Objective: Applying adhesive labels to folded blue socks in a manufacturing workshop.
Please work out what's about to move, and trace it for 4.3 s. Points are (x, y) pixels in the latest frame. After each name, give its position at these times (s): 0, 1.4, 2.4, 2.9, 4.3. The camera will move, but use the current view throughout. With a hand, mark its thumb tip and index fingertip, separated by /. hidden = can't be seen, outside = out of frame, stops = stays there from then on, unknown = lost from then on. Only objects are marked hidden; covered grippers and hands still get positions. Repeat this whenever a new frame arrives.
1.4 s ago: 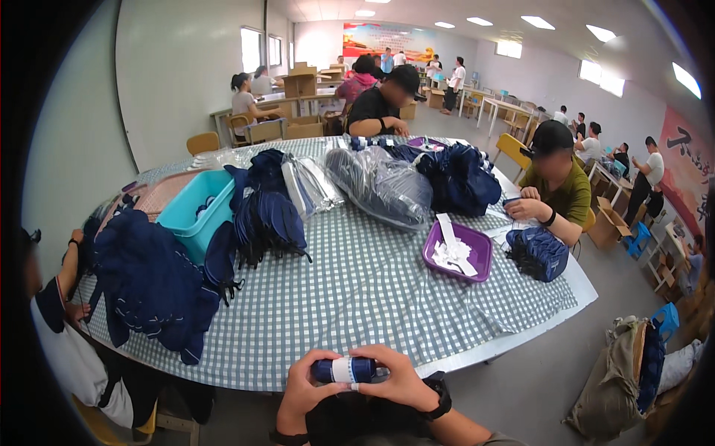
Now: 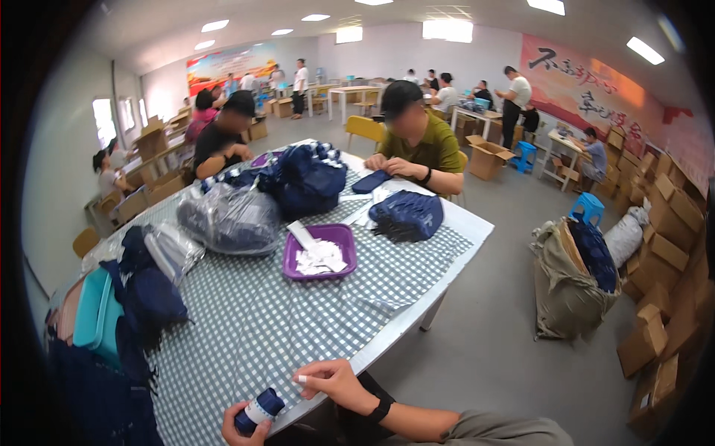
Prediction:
left hand: (262, 419)/(245, 406) (172, 397)/(170, 387) (225, 425)/(224, 420) (229, 429)/(228, 424) (231, 429)/(229, 424)
right hand: (300, 381)/(296, 380) (313, 400)/(321, 399) (310, 413)/(318, 410) (306, 402)/(312, 396) (306, 400)/(321, 404)

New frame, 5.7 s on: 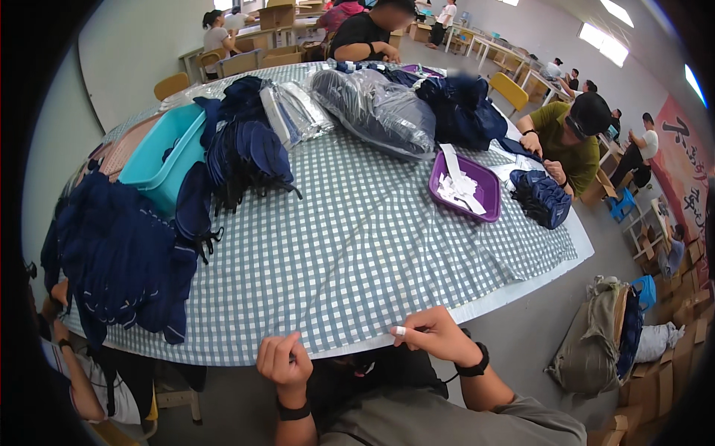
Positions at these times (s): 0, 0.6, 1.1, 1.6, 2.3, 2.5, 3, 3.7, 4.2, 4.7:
navy blue grip sock: hidden hidden hidden hidden hidden hidden (486, 114) (503, 229) (369, 361) (379, 370)
left hand: (287, 342)/(295, 335) (288, 344)/(289, 340) (289, 346)/(290, 342) (287, 347)/(288, 342) (288, 349)/(285, 343) (289, 349)/(286, 342) (289, 348)/(287, 342) (286, 340)/(290, 335) (376, 384)/(367, 354) (375, 368)/(380, 343)
right hand: (395, 332)/(402, 344) (482, 132)/(474, 148) (455, 129)/(472, 110) (465, 123)/(470, 114) (480, 112)/(481, 125) (485, 113)/(487, 124) (503, 91)/(502, 102) (518, 199)/(500, 196) (397, 359)/(378, 353) (448, 353)/(442, 340)

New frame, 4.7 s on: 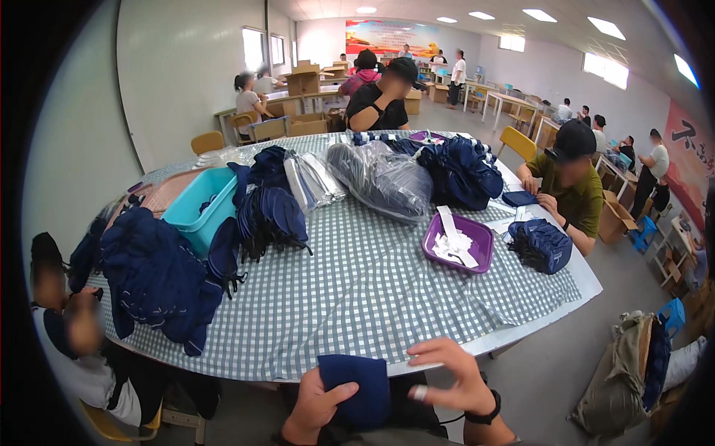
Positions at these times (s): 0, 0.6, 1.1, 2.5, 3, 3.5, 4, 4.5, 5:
navy blue grip sock: (357, 390) (367, 366) (386, 373) (352, 353) (349, 333) (359, 331) stops
left hand: (352, 386)/(361, 367) (345, 366)/(367, 348) (345, 391)/(355, 366) (298, 368)/(302, 346) (282, 345)/(270, 330) (311, 357)/(308, 349) (319, 360)/(319, 353) (314, 362)/(322, 355) (312, 362)/(318, 354)
right hand: (416, 378)/(410, 366) (396, 390)/(381, 371) (398, 380)/(395, 369) (421, 331)/(412, 345) (404, 324)/(408, 322) (422, 326)/(426, 322) (422, 329)/(425, 328) (424, 339)/(424, 335) (480, 219)/(476, 217)

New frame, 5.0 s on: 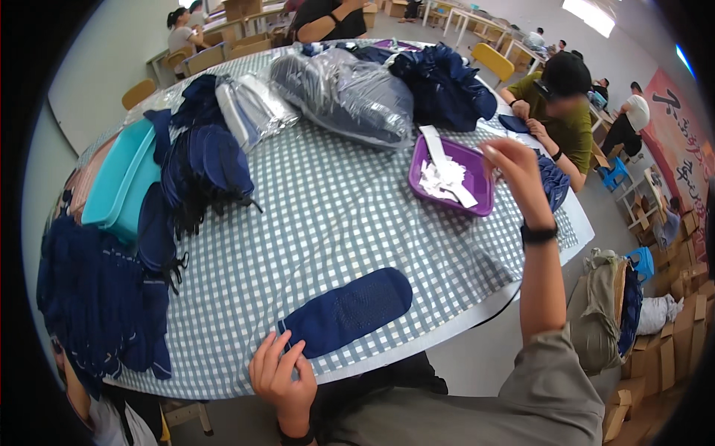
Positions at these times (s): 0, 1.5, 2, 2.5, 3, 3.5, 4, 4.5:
navy blue grip sock: hidden (453, 117) (460, 96) (483, 86) (359, 384) (333, 380) (396, 394) (404, 393)
left hand: (293, 357)/(298, 348) (294, 356)/(297, 349) (294, 356)/(297, 347) (298, 356)/(298, 348) (363, 417)/(332, 394) (313, 400)/(319, 378) (392, 417)/(390, 404) (385, 438)/(385, 423)
right hand: (486, 153)/(477, 149) (469, 107)/(469, 114) (485, 63)/(485, 73) (507, 53)/(503, 59) (375, 364)/(382, 355) (371, 417)/(366, 389) (400, 373)/(395, 367) (426, 351)/(419, 352)

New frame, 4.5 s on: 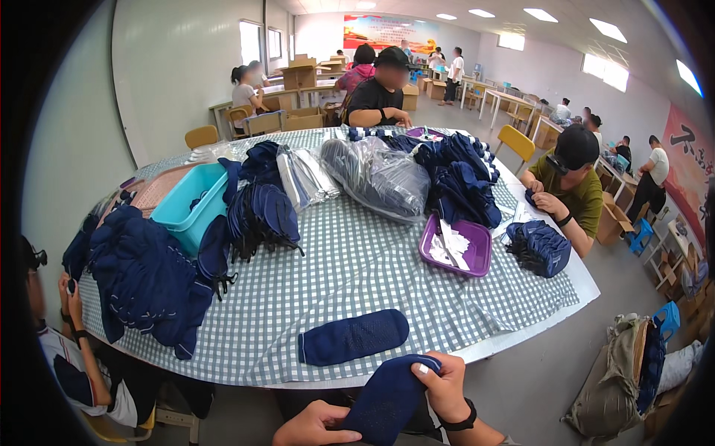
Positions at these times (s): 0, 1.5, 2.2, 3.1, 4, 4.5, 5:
navy blue grip sock: (388, 399) (348, 424) (373, 415) (371, 402) (360, 394) (358, 378) (380, 378)
left hand: (362, 437)/(366, 426) (361, 408)/(365, 393) (389, 432)/(393, 402) (374, 414)/(370, 384) (310, 422)/(317, 403) (298, 382)/(296, 360) (318, 393)/(323, 381)
right hand: (411, 365)/(407, 368) (439, 374)/(436, 366) (370, 427)/(360, 404) (378, 401)/(374, 391) (415, 361)/(412, 359) (419, 360)/(416, 361) (421, 360)/(419, 361)

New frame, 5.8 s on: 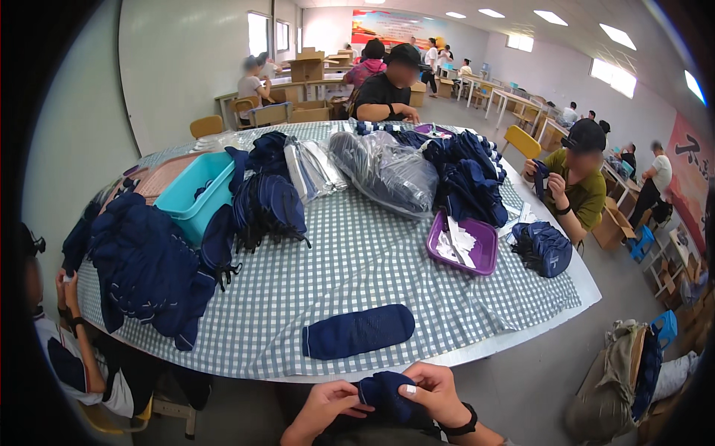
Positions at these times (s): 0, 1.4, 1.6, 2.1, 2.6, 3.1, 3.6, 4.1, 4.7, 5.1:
navy blue grip sock: (385, 395) (346, 409) (341, 400) (355, 389) (397, 418) (369, 425) (354, 427) (366, 416) (338, 393) (333, 401)
left hand: (356, 398)/(362, 395) (295, 398)/(312, 387) (269, 395)/(282, 383) (281, 382)/(283, 374) outside outside outside outside/(328, 438) (283, 404)/(288, 388) (272, 410)/(286, 404)
right hand: (401, 389)/(397, 384) (392, 400)/(386, 394) (398, 391)/(395, 386) (423, 382)/(426, 380) (418, 392)/(422, 393) (399, 391)/(407, 394) (375, 392)/(386, 390) (402, 387)/(415, 386) (416, 356)/(415, 356) (410, 358)/(414, 363)

